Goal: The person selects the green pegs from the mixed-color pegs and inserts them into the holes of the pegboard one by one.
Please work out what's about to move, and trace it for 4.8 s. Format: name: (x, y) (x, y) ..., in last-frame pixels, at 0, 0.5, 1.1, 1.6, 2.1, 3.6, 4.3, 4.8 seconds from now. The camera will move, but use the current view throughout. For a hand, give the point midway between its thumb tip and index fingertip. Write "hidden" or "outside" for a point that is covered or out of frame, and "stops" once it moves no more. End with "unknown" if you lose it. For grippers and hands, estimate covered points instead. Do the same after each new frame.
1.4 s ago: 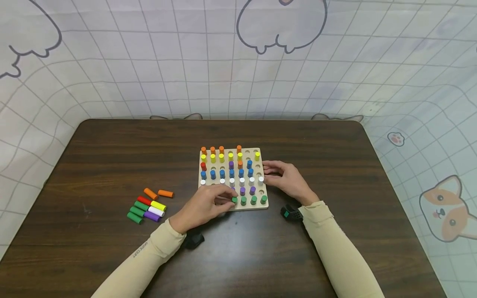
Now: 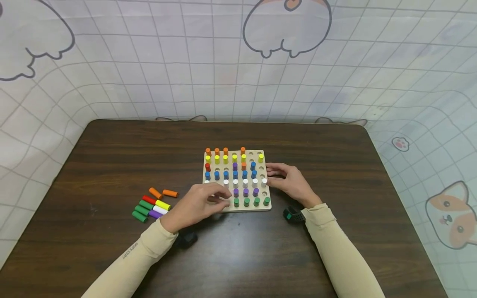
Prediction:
left hand: (229, 200) (218, 199) (203, 196) (190, 196) (178, 199) (145, 214) stops

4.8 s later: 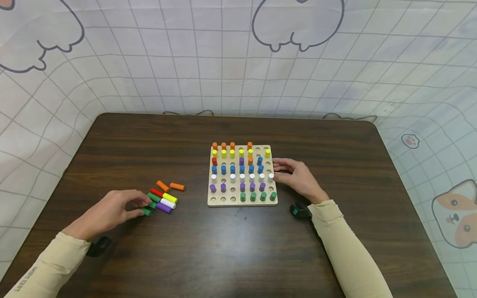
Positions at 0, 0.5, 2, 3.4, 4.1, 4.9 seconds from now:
green peg: (145, 211) (144, 212) (146, 211) (146, 207) (154, 202) (171, 199)
left hand: (150, 207) (149, 211) (151, 210) (152, 207) (160, 203) (175, 199)

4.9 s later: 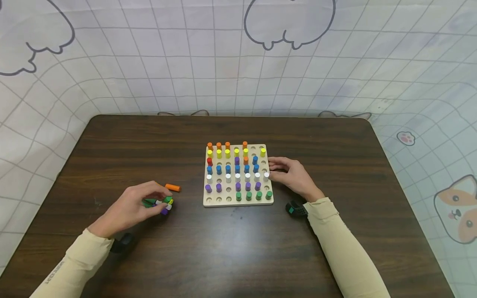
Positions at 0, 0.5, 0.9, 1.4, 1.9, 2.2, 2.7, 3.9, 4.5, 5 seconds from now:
green peg: (166, 200) (180, 199) (190, 199) (202, 198) (217, 197) (222, 196) (227, 197) stops
left hand: (170, 201) (183, 201) (193, 200) (205, 199) (218, 198) (223, 197) (228, 198) (230, 196) (228, 196) (221, 195)

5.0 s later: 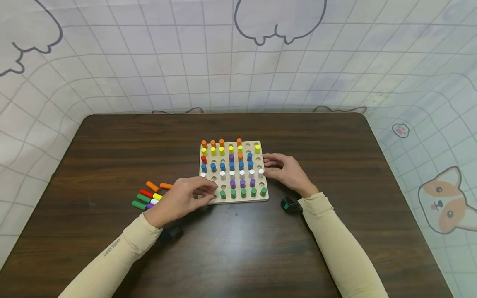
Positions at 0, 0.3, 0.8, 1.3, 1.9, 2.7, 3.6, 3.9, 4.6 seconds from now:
left hand: (216, 193) (206, 192) (185, 187) (169, 188) (156, 191) (145, 199) (142, 202) stops

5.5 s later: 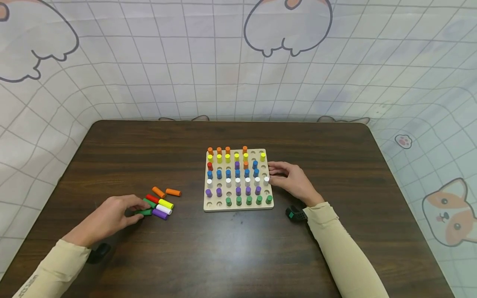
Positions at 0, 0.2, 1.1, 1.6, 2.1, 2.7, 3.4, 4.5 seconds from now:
green peg: (145, 213) (146, 213) (151, 207) (157, 205) (165, 205) (175, 207) (186, 206) (206, 201)
left hand: (150, 211) (151, 211) (156, 206) (162, 204) (170, 205) (179, 207) (189, 207) (208, 203)

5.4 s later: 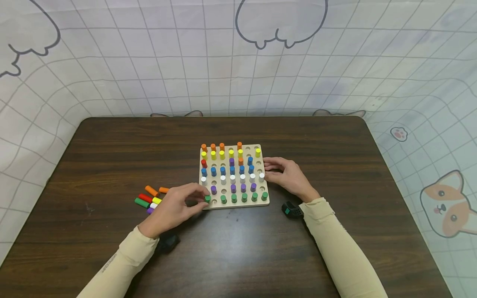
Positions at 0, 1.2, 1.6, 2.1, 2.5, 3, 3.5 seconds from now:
left hand: (209, 200) (215, 200) (215, 200) (210, 201) (200, 199) (185, 195) (171, 192)

